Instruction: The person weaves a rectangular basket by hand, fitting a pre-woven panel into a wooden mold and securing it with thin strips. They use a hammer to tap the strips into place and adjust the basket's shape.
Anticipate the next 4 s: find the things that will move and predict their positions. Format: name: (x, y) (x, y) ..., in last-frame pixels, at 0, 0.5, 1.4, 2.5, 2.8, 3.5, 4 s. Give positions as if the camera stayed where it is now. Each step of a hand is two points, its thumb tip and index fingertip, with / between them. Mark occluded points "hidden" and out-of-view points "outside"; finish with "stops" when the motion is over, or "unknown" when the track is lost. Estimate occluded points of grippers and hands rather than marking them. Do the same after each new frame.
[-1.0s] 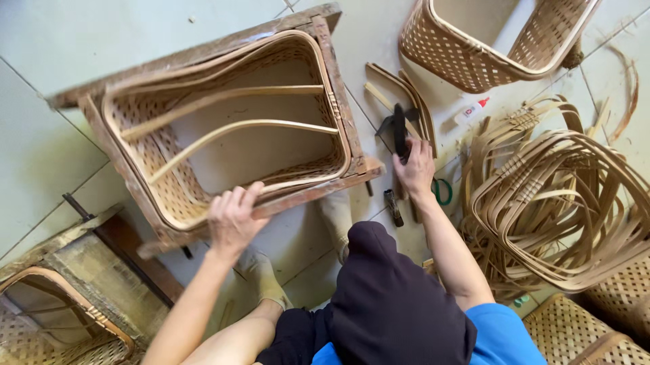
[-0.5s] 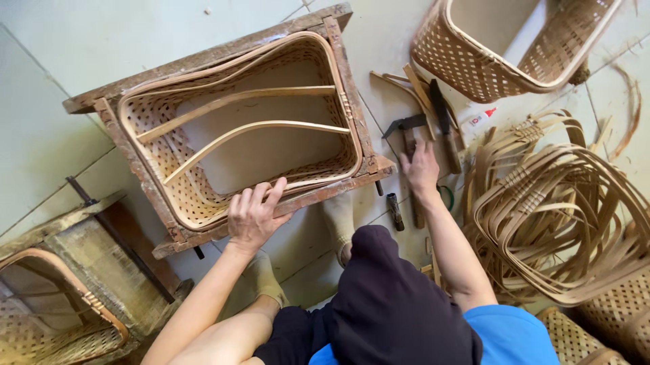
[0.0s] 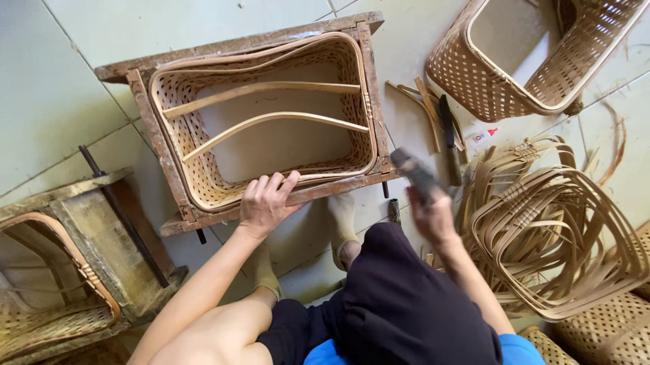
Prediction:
hammer with dark head and wooden handle: (424, 186) (400, 159) (278, 47) (131, 156) (149, 175) (395, 152) (395, 168)
left hand: (306, 199)/(294, 172) (302, 200)/(294, 173) (303, 204)/(295, 174) (296, 191)/(302, 175) (304, 204)/(300, 180) (304, 207)/(294, 180) (311, 212)/(303, 180)
right hand: (410, 189)/(411, 177) (395, 165)/(398, 152) (317, 62)/(307, 37) (200, 153)/(193, 137) (228, 166)/(219, 153) (402, 157)/(411, 143) (390, 96)/(395, 87)

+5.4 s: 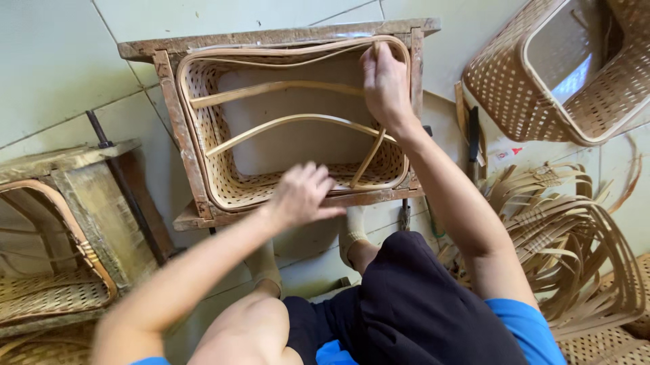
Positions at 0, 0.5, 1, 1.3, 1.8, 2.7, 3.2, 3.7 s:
short thin bamboo strip: (382, 132) (382, 130) (383, 123) (384, 119) (372, 98) stops
short thin bamboo strip: (461, 114) (461, 114) (461, 114) (461, 114) (434, 118) (367, 127) (347, 134) (350, 135)
left hand: (343, 214)/(325, 182) (327, 48)/(333, 47) (331, 45)/(329, 37) (337, 41)/(331, 32) (321, 203)/(312, 171) (311, 217)/(308, 192) (320, 163)/(307, 134) (307, 59)/(308, 49)
right hand: (368, 48)/(369, 54) (366, 58)/(371, 61) (364, 63)/(368, 60) (362, 62)/(368, 54) (446, 51)/(448, 45) (381, 52)/(372, 49) (340, 68)/(342, 67) (336, 81)/(342, 70)

